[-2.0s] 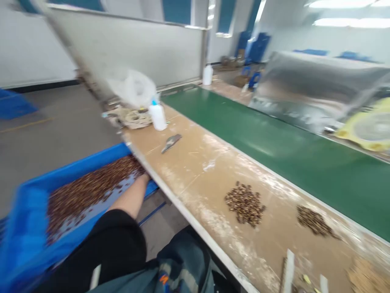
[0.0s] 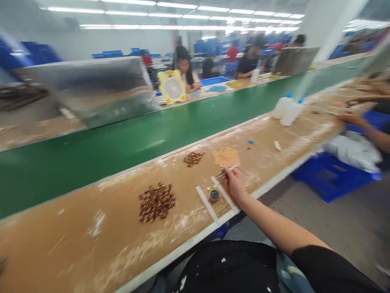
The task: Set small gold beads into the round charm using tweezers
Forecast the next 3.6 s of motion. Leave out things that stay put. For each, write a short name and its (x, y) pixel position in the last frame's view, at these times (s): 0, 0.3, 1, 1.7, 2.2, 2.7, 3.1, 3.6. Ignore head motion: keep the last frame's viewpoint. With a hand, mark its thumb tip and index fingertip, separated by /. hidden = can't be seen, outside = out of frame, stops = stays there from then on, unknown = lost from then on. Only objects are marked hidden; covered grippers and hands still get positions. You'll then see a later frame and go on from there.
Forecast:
metal tweezers: (226, 171) (228, 171) (232, 170) (234, 170) (233, 170) (235, 170) (252, 180) (257, 185)
handful of brown and gold beads: (157, 202) (157, 202) (157, 202) (157, 202) (166, 195) (155, 200) stops
handful of brown and gold beads: hidden hidden (44, 264) (157, 195) hidden hidden hidden hidden

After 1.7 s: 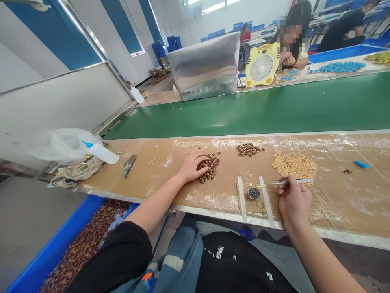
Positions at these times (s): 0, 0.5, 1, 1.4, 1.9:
metal tweezers: (294, 181) (292, 181) (297, 183) (320, 210) (324, 220)
handful of brown and gold beads: (209, 168) (209, 167) (201, 166) stops
left hand: (207, 168)/(208, 160) (209, 167)/(210, 154) (201, 149)/(197, 150) (234, 153)/(232, 151) (255, 156)/(254, 155)
right hand: (287, 174)/(284, 179) (287, 173)/(283, 180) (297, 175)/(288, 180) (303, 205)/(304, 205) (309, 213)/(306, 209)

